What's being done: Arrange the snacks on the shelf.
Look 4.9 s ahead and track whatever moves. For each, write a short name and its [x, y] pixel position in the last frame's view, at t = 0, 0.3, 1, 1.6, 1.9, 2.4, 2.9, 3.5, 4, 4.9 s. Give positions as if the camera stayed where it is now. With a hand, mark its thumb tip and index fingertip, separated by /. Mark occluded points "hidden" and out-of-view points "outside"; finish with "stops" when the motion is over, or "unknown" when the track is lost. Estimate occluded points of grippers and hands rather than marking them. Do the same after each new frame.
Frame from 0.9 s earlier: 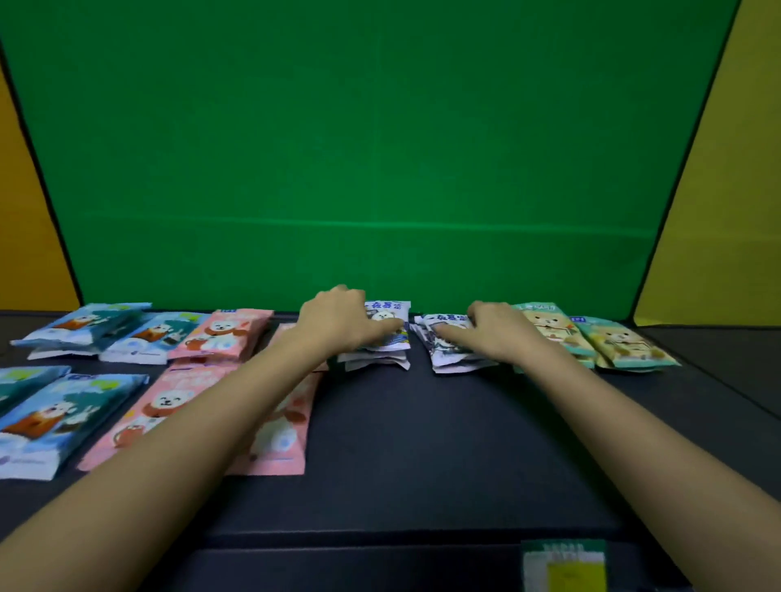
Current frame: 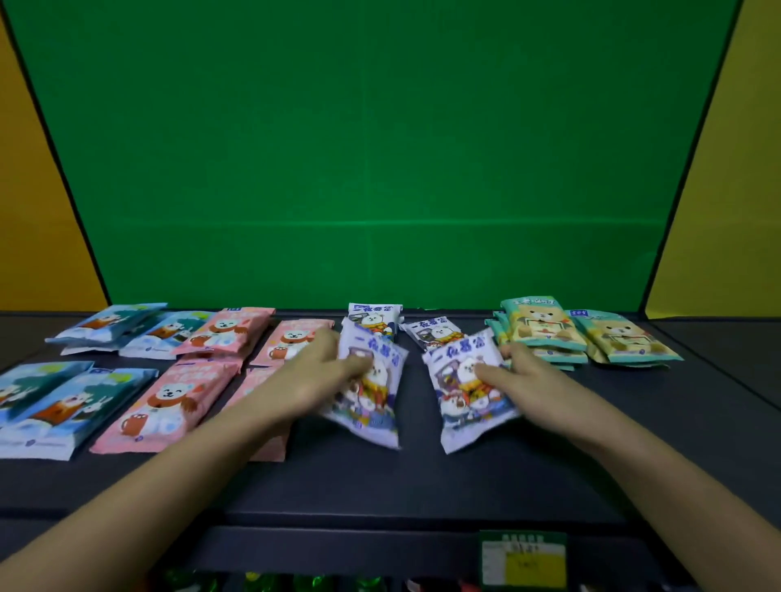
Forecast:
purple-white cartoon snack packet: [367, 383] [372, 422] [371, 415] [370, 414] [364, 408] stops
purple-white cartoon snack packet: [470, 389] [468, 427] [464, 416] stops
teal-yellow bear snack packet: [541, 321] [541, 321] [541, 321] [541, 321] [541, 321] [548, 323] [538, 325] [575, 420] [607, 426] [540, 429]
teal-yellow bear snack packet: [624, 336] [624, 336] [624, 336] [624, 336] [624, 336] [617, 337] [607, 334] [657, 411] [665, 425] [684, 436]
teal-yellow bear snack packet: hidden hidden hidden hidden hidden hidden hidden [592, 343] [592, 343] [541, 338]
left hand: [372, 355]/[359, 358] [375, 386]/[343, 360] [376, 416]/[379, 384] [355, 411]/[370, 395] [424, 326]/[417, 335] [582, 313]/[526, 313] [578, 324]/[523, 317] [623, 404]/[547, 374] [682, 456]/[614, 374] [517, 330]/[528, 342]
right hand: [468, 364]/[475, 371] [463, 403]/[487, 386] [462, 349]/[435, 327] [426, 348]/[428, 324] [554, 301]/[545, 293] [609, 317]/[636, 317] [596, 328]/[620, 324] [683, 396]/[684, 392] [709, 435]/[646, 380] [556, 339]/[556, 349]

